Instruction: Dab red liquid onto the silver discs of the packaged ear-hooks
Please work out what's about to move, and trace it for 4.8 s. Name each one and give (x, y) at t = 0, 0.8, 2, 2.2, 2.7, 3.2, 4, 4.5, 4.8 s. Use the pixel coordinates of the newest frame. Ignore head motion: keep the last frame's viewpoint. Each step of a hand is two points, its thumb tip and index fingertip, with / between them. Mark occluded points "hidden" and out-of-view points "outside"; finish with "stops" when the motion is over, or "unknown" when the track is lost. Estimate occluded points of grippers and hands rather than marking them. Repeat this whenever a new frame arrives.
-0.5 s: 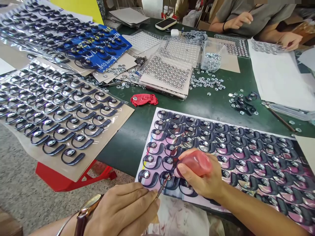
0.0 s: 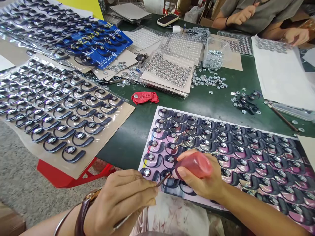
red squeeze bottle: (194, 165) (205, 134) (190, 145) (192, 142) (193, 141) (193, 141) (194, 151) (200, 127) (192, 129)
metal tweezers: (157, 186) (159, 183) (163, 167) (163, 166) (164, 165) (164, 164) (158, 158) (164, 155) (166, 152)
left hand: (147, 204)/(159, 195) (146, 206)/(162, 196) (152, 202)/(165, 181) (151, 205)/(165, 182) (153, 203)/(165, 180) (156, 189)/(165, 178) (152, 165)/(163, 163) (156, 172)/(166, 163) (161, 172)/(167, 162)
right hand: (180, 168)/(181, 169) (231, 140)/(197, 136) (178, 149)/(180, 148) (180, 145)/(182, 146) (181, 143)/(183, 143) (181, 144)/(183, 148) (177, 156)/(180, 149) (186, 130)/(189, 128) (180, 132)/(182, 130)

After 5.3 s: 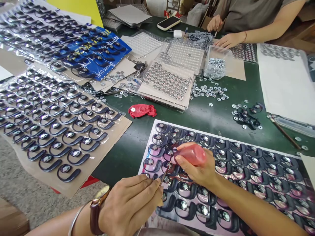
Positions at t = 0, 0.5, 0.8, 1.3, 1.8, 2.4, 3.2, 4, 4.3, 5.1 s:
red squeeze bottle: (190, 155) (192, 153) (191, 152) (194, 154) (191, 164) (191, 141) (191, 140) (194, 139) (194, 140) (201, 123)
metal tweezers: (162, 179) (162, 178) (162, 178) (161, 179) (157, 173) (163, 163) (165, 161) (166, 161) (164, 160) (148, 161)
left hand: (152, 212)/(164, 193) (154, 210)/(163, 192) (153, 207)/(164, 192) (153, 199)/(163, 190) (150, 182)/(161, 179) (159, 183)/(166, 173) (155, 187)/(166, 174) (155, 186)/(166, 173) (156, 178)/(167, 171) (154, 158)/(162, 157)
right hand: (177, 156)/(180, 158) (180, 154)/(182, 154) (179, 154)/(181, 155) (181, 155)/(184, 157) (178, 165)/(181, 161) (179, 142)/(181, 143) (180, 141)/(181, 141) (182, 138)/(182, 142) (182, 139)/(182, 143) (191, 129)/(188, 134)

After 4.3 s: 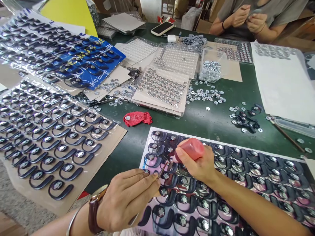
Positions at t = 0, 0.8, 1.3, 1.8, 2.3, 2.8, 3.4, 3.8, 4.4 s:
red squeeze bottle: (190, 150) (196, 134) (192, 135) (187, 137) (189, 135) (191, 135) (192, 136) (191, 138) (188, 140)
metal tweezers: (159, 175) (141, 178) (165, 158) (167, 159) (167, 159) (167, 158) (164, 158) (149, 155) (145, 153)
left hand: (149, 197)/(162, 187) (148, 174)/(156, 172) (159, 179)/(167, 169) (162, 189)/(170, 175) (161, 188)/(169, 175) (162, 184)/(170, 173) (155, 173)/(168, 167) (156, 155)/(162, 154) (156, 153)/(161, 154)
right hand: (178, 150)/(179, 154) (185, 141)/(184, 144) (179, 137)/(181, 134) (174, 139)/(176, 137) (177, 136)/(179, 137) (179, 134)/(180, 138) (181, 134)/(181, 140) (179, 138)/(179, 142) (176, 142)/(178, 142)

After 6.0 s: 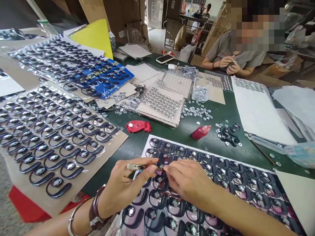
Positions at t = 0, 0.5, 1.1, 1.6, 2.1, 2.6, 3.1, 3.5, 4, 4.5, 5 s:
red squeeze bottle: (200, 132) (200, 132) (200, 132) (200, 132) (200, 132) (200, 132) (190, 119) (182, 126) (180, 129) (182, 127) (183, 126)
metal tweezers: (142, 167) (160, 157) (187, 150) (185, 151) (192, 141) (147, 144) (165, 146) (166, 146) stops
left hand: (153, 170)/(158, 163) (167, 161)/(168, 141) (151, 156)/(167, 155) (155, 158)/(166, 154) (158, 160)/(167, 153) (157, 147)/(161, 145) (163, 158)/(168, 152) (166, 158)/(170, 154) (166, 164)/(171, 156) (167, 163)/(171, 156) (167, 160)/(171, 154)
right hand: (169, 173)/(170, 177) (170, 161)/(167, 154) (181, 154)/(178, 153) (179, 155)/(176, 154) (189, 144)/(184, 145) (196, 135)/(187, 130) (186, 118)/(182, 124) (174, 130)/(174, 130) (172, 133)/(173, 132) (174, 130)/(175, 132) (175, 128)/(176, 132)

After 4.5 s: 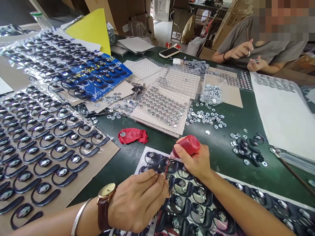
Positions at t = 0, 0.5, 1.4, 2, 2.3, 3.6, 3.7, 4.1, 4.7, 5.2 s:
red squeeze bottle: (187, 146) (189, 145) (188, 148) (218, 154) (215, 158) (213, 158) (214, 157) (216, 157) stops
metal tweezers: (165, 173) (165, 173) (158, 169) (179, 183) (185, 181) (188, 181) (188, 180) (189, 180) (189, 179) (172, 189)
left hand: (164, 197)/(170, 186) (163, 195)/(170, 184) (157, 173)/(166, 172) (177, 203)/(184, 194) (186, 201)/(191, 193) (187, 202)/(193, 193) (188, 203)/(193, 194) (188, 202)/(193, 194) (188, 200)/(194, 192) (181, 182)/(194, 184)
right hand: (176, 147)/(178, 149) (178, 145)/(179, 149) (176, 148)/(177, 154) (204, 152)/(205, 152) (202, 158)/(203, 155) (200, 158)/(201, 158) (201, 157)/(202, 157) (202, 156)/(203, 157) (204, 156)/(203, 160) (203, 157)/(202, 161)

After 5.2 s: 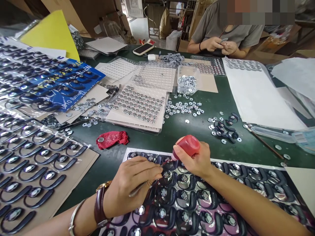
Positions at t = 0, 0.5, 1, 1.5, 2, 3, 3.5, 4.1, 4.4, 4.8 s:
red squeeze bottle: (187, 146) (189, 143) (183, 161) (184, 159) (187, 158) (186, 161) (191, 167) (182, 185) (183, 181) (186, 180)
metal tweezers: (145, 184) (157, 177) (160, 192) (160, 191) (161, 188) (152, 193) (153, 204) (158, 219) stops
left hand: (155, 175)/(166, 174) (153, 189)/(163, 184) (155, 222)/(164, 206) (154, 221)/(164, 205) (156, 217)/(164, 203) (148, 199)/(162, 199) (148, 223)/(160, 217) outside outside outside
right hand: (175, 147)/(177, 151) (175, 152)/(178, 152) (169, 167)/(171, 161) (171, 162)/(173, 160) (175, 159)/(177, 163) (173, 163)/(174, 166) (174, 176)/(177, 171) (167, 192)/(169, 186) (169, 185)/(172, 179) (172, 181)/(175, 182)

